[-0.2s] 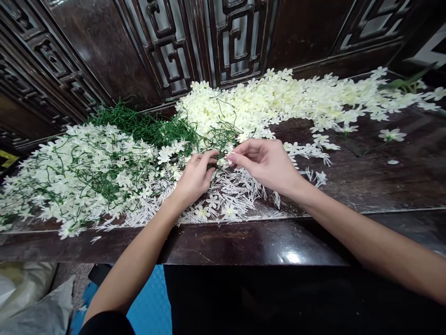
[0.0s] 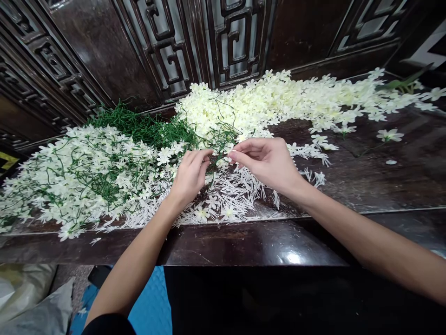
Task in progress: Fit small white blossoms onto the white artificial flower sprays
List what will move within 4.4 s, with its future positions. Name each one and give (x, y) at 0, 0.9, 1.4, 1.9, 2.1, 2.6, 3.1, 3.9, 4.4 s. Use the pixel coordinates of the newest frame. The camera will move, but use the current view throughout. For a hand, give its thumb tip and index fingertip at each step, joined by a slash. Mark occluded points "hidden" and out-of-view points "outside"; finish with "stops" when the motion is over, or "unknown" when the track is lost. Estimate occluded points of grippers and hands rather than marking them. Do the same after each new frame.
small white blossom: (230, 157) (229, 160) (229, 158) (225, 162) (225, 162) (223, 162) stops
left hand: (207, 163)/(215, 151) (225, 172)/(223, 156) (216, 162)/(219, 160) (221, 164)/(226, 164) (219, 163)/(223, 169) (221, 166)/(225, 173) (222, 166)/(224, 176) (225, 167)/(225, 178) (222, 169)/(228, 175)
right hand: (228, 156)/(227, 156) (224, 160)/(227, 159) (228, 157)/(228, 158) (223, 165)/(225, 167) (227, 165)/(225, 165) (227, 167)/(223, 170) (229, 167)/(222, 170) (232, 167)/(222, 174) (233, 169)/(223, 174)

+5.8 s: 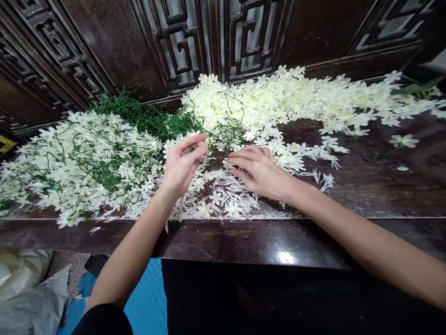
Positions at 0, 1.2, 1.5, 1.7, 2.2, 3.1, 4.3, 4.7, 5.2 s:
small white blossom: hidden (218, 158) (217, 154) (218, 153) (226, 160) (230, 165) (231, 160) (230, 167) (231, 168)
left hand: (208, 148)/(208, 138) (218, 158)/(221, 154) (216, 156)/(219, 151) (217, 156)/(220, 153) (228, 163)/(226, 160) (232, 168)/(232, 161) (232, 165)/(229, 158) (213, 143)/(217, 140) (224, 156)/(220, 138)
right hand: (232, 172)/(223, 166) (230, 174)/(222, 170) (231, 169)/(229, 169) (230, 171)/(229, 169) (234, 165)/(228, 161) (235, 167)/(230, 166) (227, 168)/(226, 166) (227, 171)/(231, 174) (227, 175)/(227, 174)

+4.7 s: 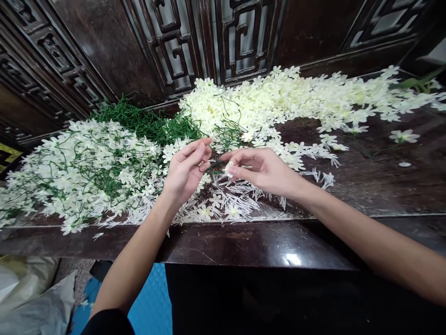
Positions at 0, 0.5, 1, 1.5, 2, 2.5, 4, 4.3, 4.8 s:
small white blossom: (229, 169) (230, 171) (232, 163) (237, 158) (235, 161) (234, 167) (234, 167) (234, 168) (217, 144)
thin green plastic stem: hidden hidden hidden (227, 157) (229, 160) (228, 167) (229, 167) (230, 169) hidden
left hand: (211, 147)/(215, 143) (223, 159)/(219, 141) (230, 168)/(233, 159) (224, 161)/(228, 157) (228, 162)/(230, 164) (233, 169)/(236, 172) (228, 169)/(239, 174) (225, 172)/(239, 174) (215, 151)/(221, 150)
right hand: (226, 174)/(230, 176) (226, 178)/(226, 177) (229, 168)/(228, 168) (236, 163)/(236, 163) (237, 166)/(235, 166) (239, 166)/(232, 171) (238, 171)/(229, 176) (233, 175)/(231, 180) (226, 181)/(223, 145)

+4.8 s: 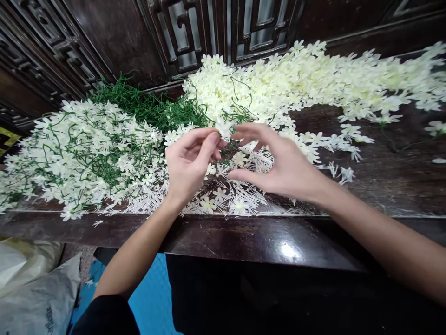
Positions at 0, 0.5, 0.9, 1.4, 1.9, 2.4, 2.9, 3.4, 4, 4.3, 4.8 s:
small white blossom: (224, 129) (193, 124) (175, 160) (95, 69) hidden hidden hidden hidden hidden hidden hidden
small white blossom: hidden hidden hidden hidden hidden (240, 160) (240, 161) (238, 151) (237, 160) (232, 157) (233, 153)
thin green plastic stem: hidden hidden hidden hidden hidden hidden (217, 134) (212, 137) (216, 150) (204, 150) (203, 153)
left hand: (221, 137)/(229, 136) (211, 129)/(213, 124) (196, 126)/(197, 122) (143, 114)/(84, 75) (213, 157)/(224, 151) (219, 166)/(218, 167) (212, 139)/(212, 142) (216, 133)/(207, 124) (239, 157)/(239, 150) (233, 152)/(230, 149) (240, 158)/(239, 148)
right hand: (232, 172)/(230, 132) (238, 154)/(235, 142) (244, 138)/(240, 124) (228, 177)/(221, 169) (230, 181)/(228, 176) (254, 143)/(246, 139) (245, 162)/(233, 160) (244, 147)/(238, 142) (237, 154)/(231, 141) (236, 159)/(232, 143) (237, 155)/(236, 147)

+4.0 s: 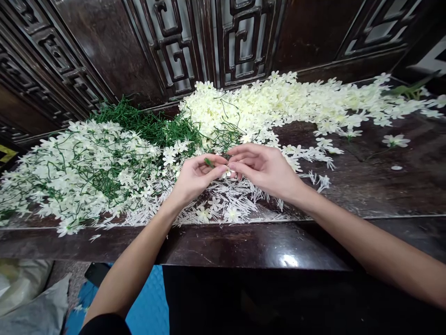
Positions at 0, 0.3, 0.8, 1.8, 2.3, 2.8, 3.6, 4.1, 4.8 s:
small white blossom: (228, 172) (224, 170) (224, 167) (237, 155) (228, 165) (223, 165) (224, 165) (227, 170) (223, 164)
thin green plastic stem: (210, 164) (199, 164) (198, 167) (194, 174) (195, 173) (194, 169) stops
right hand: (228, 167)/(223, 156) (226, 171)/(223, 158) (227, 169)/(227, 161) (239, 149)/(239, 145) (229, 167)/(230, 160) (241, 183)/(231, 184) (233, 166)/(232, 168) (233, 176)/(228, 172) (233, 172)/(230, 166)

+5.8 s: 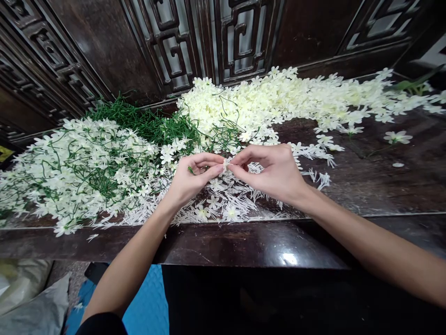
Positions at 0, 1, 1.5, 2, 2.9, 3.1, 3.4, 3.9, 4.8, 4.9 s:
thin green plastic stem: (192, 170) (196, 171) (197, 167) (201, 168) (205, 176) (206, 178) (206, 178) (207, 183) (209, 190) (209, 191)
left hand: (229, 171)/(229, 163) (227, 169)/(224, 162) (221, 158)/(219, 154) (224, 165)/(224, 164) (223, 167)/(225, 169) (222, 168)/(226, 171) (222, 168)/(226, 171) (221, 168)/(226, 171) (217, 170)/(226, 174) (215, 171)/(226, 174)
right hand: (231, 169)/(225, 169) (222, 176)/(221, 162) (230, 166)/(229, 166) (231, 165)/(229, 165) (233, 166)/(226, 169) (234, 166)/(229, 171) (234, 167)/(229, 173) (230, 170)/(226, 174) (228, 172)/(227, 177) (227, 174)/(226, 178)

